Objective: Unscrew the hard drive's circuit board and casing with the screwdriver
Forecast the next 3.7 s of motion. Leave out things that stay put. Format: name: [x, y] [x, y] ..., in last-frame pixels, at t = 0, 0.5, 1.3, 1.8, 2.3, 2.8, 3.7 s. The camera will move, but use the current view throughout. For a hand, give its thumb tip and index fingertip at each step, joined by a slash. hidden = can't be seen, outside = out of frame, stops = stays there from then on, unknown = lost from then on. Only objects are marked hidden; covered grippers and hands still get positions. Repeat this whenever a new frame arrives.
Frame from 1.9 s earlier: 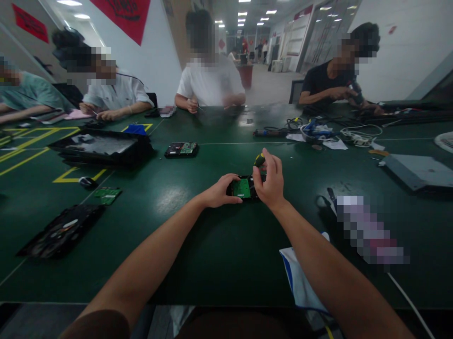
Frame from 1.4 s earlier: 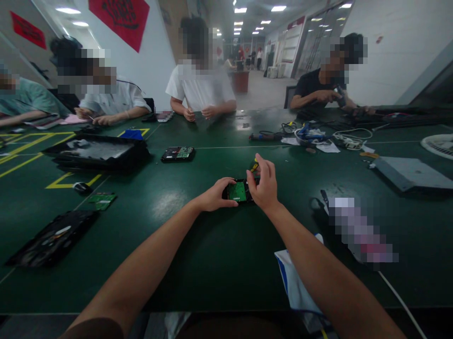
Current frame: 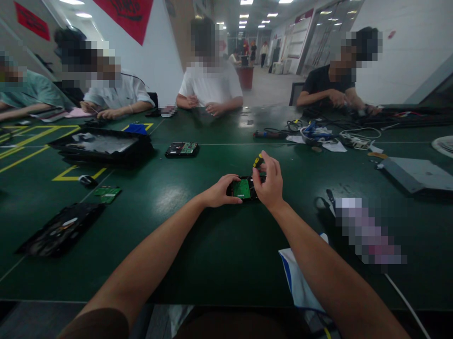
yellow and black screwdriver: [258, 163] [262, 165] [260, 164] [260, 166] [264, 166] [295, 176] hidden
right hand: [257, 171]/[264, 151] [257, 171]/[265, 151] [257, 170]/[266, 150] [255, 171]/[262, 151] [258, 170]/[269, 150] [293, 163]/[295, 158] [273, 176]/[273, 178]

